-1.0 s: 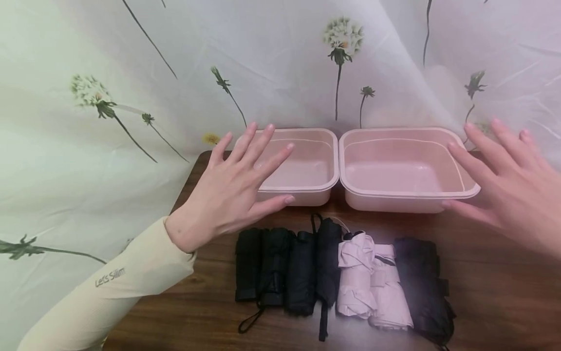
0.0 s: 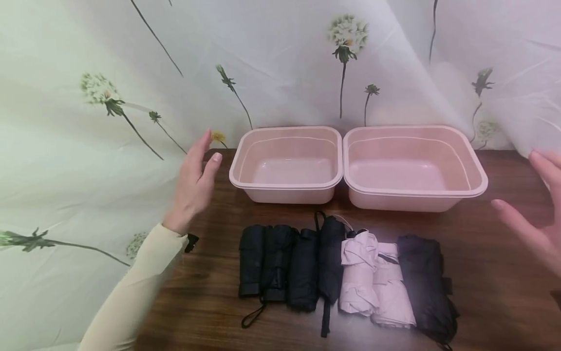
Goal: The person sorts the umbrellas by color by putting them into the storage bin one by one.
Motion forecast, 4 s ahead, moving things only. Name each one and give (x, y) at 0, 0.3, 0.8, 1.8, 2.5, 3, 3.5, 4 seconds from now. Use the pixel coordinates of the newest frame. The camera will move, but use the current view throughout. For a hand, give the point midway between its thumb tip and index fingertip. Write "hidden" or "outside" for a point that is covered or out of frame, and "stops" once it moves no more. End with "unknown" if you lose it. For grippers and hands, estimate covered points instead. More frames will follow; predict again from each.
black folded umbrella: (426, 287) (426, 287) (426, 287) (419, 276) stops
left hand: (204, 141) (199, 153) (217, 173) (223, 170) stops
right hand: (500, 178) (488, 194) (438, 243) (412, 262) stops

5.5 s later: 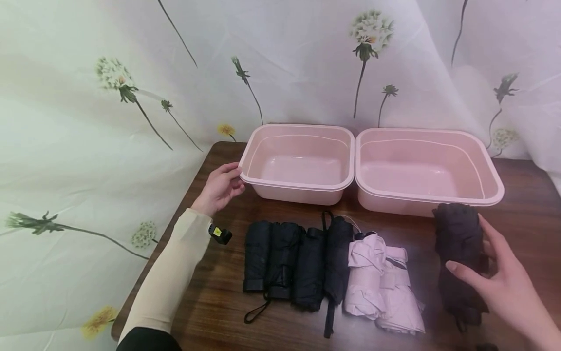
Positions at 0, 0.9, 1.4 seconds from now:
black folded umbrella: (461, 259) (462, 222) (451, 190)
right hand: (451, 239) (456, 210) (446, 177)

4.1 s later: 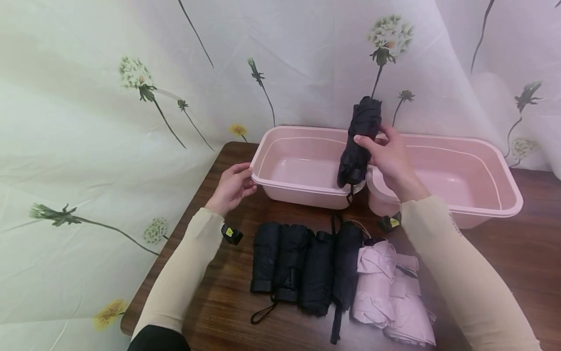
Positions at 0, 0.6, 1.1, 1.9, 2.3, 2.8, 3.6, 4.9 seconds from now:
black folded umbrella: (360, 142) (326, 167) stops
pale pink folded umbrella with dark strap: (408, 299) (408, 299) (408, 299) (408, 299) (408, 299) (408, 299) (409, 298) (419, 296)
right hand: (353, 128) (362, 136) (376, 136) (413, 155) (424, 187) (399, 252) (385, 272) (391, 269)

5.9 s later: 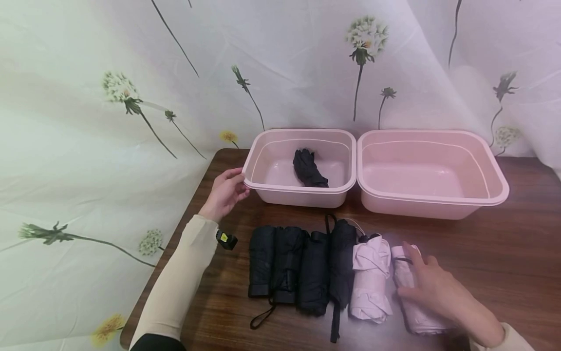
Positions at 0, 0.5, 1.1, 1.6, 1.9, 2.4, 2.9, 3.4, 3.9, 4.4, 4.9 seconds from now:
pale pink folded umbrella with dark strap: (415, 289) (416, 287) (421, 276) (432, 256) (437, 242) (435, 213) (428, 183) (416, 161) (406, 152) (400, 152) (394, 160)
right hand: (390, 265) (390, 263) (396, 249) (409, 226) (415, 213) (414, 187) (413, 157) (403, 138) (393, 131) (388, 131) (389, 138)

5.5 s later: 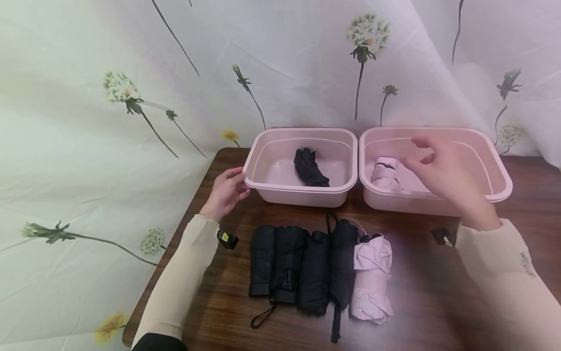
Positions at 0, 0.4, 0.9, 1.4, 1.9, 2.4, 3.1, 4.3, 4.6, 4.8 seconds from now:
pale pink folded umbrella with black lining: (372, 279) (372, 279) (372, 279) (372, 279) (370, 279) (377, 279) (383, 272) (382, 272) (383, 269) (384, 265)
right hand: (394, 149) (401, 155) (379, 198) (362, 238) (352, 249) (360, 251) (366, 250) (369, 255) (370, 251) (370, 245)

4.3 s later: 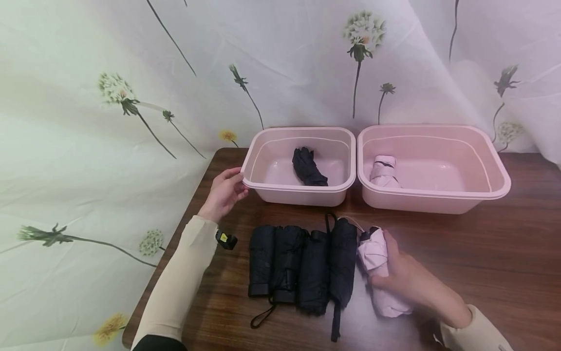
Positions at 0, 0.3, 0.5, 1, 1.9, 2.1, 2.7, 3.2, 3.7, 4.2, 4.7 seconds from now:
pale pink folded umbrella with black lining: (381, 271) (383, 268) (383, 263) (387, 256) (405, 233) (410, 225) (428, 202) (437, 191) (447, 178) (455, 164) (461, 154)
right hand: (368, 254) (369, 250) (369, 244) (373, 236) (391, 211) (396, 204) (409, 189) (416, 176) (426, 165) (436, 156) (446, 146)

